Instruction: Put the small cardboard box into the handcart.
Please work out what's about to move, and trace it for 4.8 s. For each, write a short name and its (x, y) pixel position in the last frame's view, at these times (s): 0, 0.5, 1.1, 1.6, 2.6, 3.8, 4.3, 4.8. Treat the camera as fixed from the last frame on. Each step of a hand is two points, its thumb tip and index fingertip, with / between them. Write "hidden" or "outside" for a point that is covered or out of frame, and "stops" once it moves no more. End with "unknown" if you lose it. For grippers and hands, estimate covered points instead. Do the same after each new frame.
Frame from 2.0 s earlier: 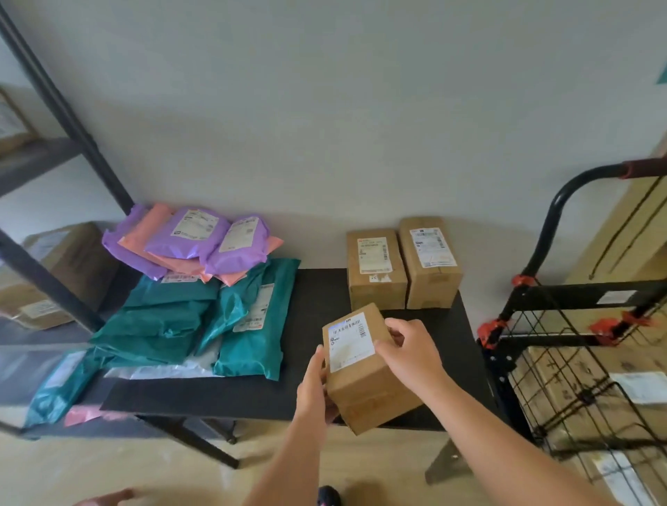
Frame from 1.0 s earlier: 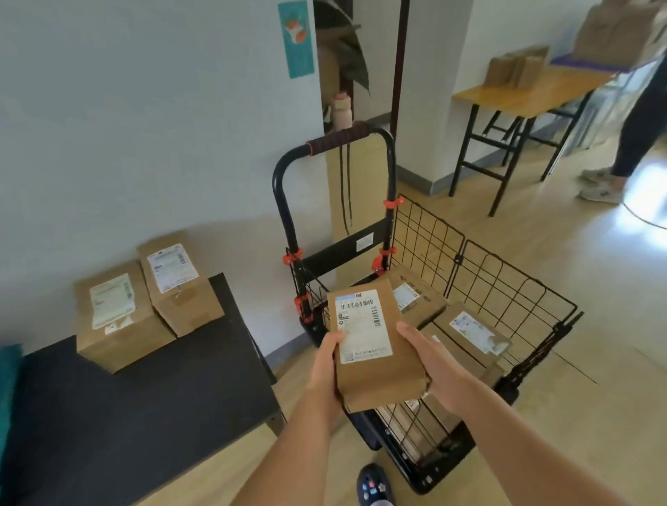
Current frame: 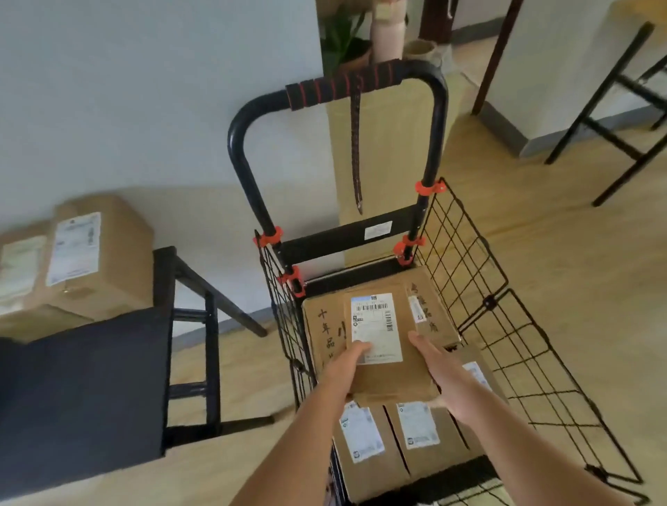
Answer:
small cardboard box with blue-marked white label: (381, 339) (343, 333) (331, 331) stops
left hand: (374, 345)/(368, 350) (344, 350)/(325, 339) (326, 347)/(305, 333) (332, 349)/(315, 333) outside/(160, 456) outside outside outside
right hand: (409, 333)/(409, 339) (366, 338)/(366, 324) (348, 347)/(346, 326) (352, 345)/(349, 331) (221, 455)/(214, 462) outside outside outside/(5, 273)

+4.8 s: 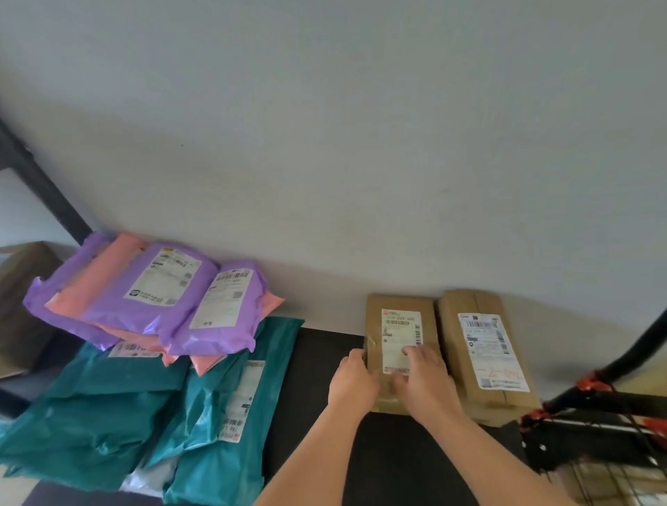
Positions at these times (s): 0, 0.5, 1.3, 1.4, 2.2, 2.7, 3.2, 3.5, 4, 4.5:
small cardboard box with yellowish label and torn sticker: (401, 346) (392, 347) (382, 459) (385, 473) outside outside outside outside outside outside
left hand: (375, 368)/(362, 348) (368, 360)/(353, 350) (355, 437)/(327, 451) (357, 455)/(323, 472) outside outside outside outside outside outside
right hand: (393, 366)/(402, 342) (386, 372)/(401, 342) (398, 435)/(414, 429) (401, 451)/(419, 441) outside outside outside outside outside outside

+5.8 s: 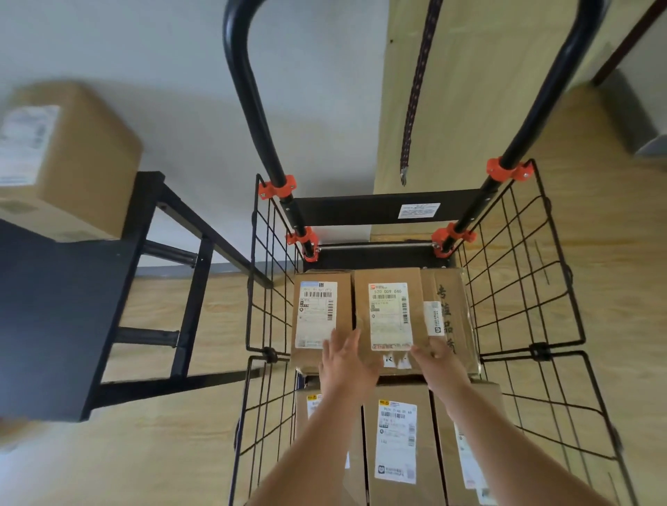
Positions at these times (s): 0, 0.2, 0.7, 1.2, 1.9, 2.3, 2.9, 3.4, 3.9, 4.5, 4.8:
small cardboard box with red writing on label: (60, 162) (60, 162) (60, 162) (60, 162) (60, 162) (60, 162) (60, 162) (60, 164) (82, 176) (65, 272) (19, 338)
left hand: (380, 358)/(356, 319) (381, 367)/(357, 329) (345, 474)/(338, 404) outside/(193, 484) outside outside outside outside outside outside outside
right hand: (413, 345)/(409, 341) (413, 353)/(414, 347) (394, 438)/(392, 399) (271, 502)/(274, 493) outside outside outside (15, 195)/(52, 167) (19, 186)/(81, 173) outside/(63, 292) outside

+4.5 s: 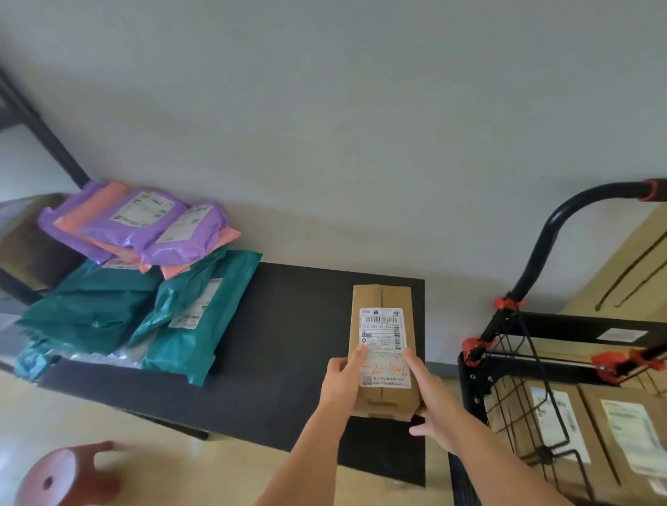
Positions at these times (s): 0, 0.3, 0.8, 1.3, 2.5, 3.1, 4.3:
small cardboard box with red writing on label: (382, 349) (385, 404) (443, 490) outside outside outside outside
left hand: (361, 345)/(352, 359) (357, 417)/(350, 430) outside/(403, 503) outside outside outside outside
right hand: (399, 351)/(402, 367) (389, 422)/(396, 425) outside outside outside outside outside

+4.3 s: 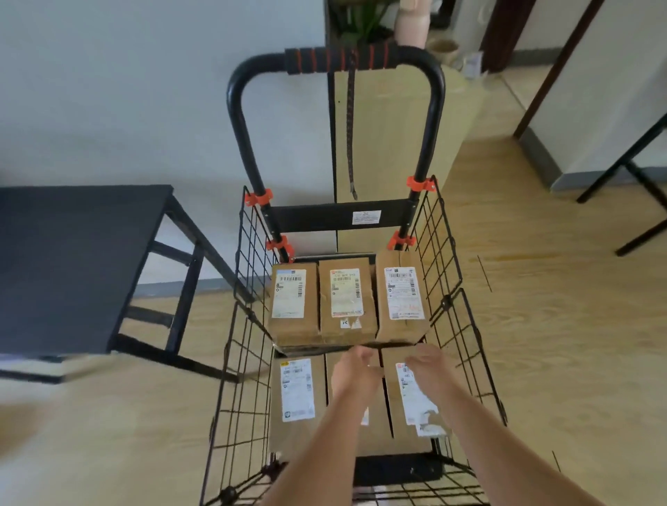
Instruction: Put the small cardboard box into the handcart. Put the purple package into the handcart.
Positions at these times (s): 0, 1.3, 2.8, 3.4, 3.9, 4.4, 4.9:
left hand: (376, 366)/(375, 348) outside outside outside outside outside outside
right hand: (408, 360)/(409, 348) (14, 482)/(20, 459) outside outside outside outside outside

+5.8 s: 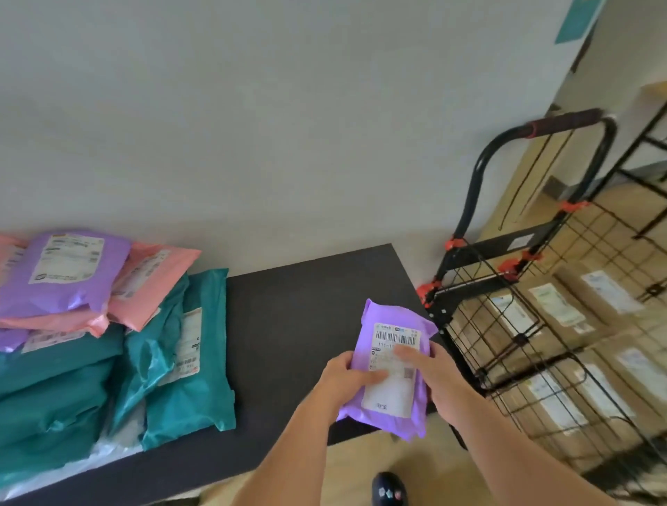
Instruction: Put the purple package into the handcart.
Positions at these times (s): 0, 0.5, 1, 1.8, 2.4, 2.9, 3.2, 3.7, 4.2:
small purple package with white label: (391, 368) (499, 400) (624, 445) (603, 394) (544, 411) (529, 413) (534, 405) (524, 394) (524, 394)
left hand: (384, 379)/(374, 365) (506, 414)/(489, 384) outside/(653, 424) (615, 363)/(561, 336) (562, 399)/(539, 389) (558, 396)/(523, 383) (577, 385)/(543, 375) (616, 356)/(597, 343) (572, 448)/(529, 413)
right hand: (392, 355)/(397, 350) (532, 407)/(547, 390) outside outside (599, 365)/(590, 369) (583, 379)/(574, 372) (594, 368)/(582, 360) (618, 335)/(601, 329) (581, 396)/(550, 374)

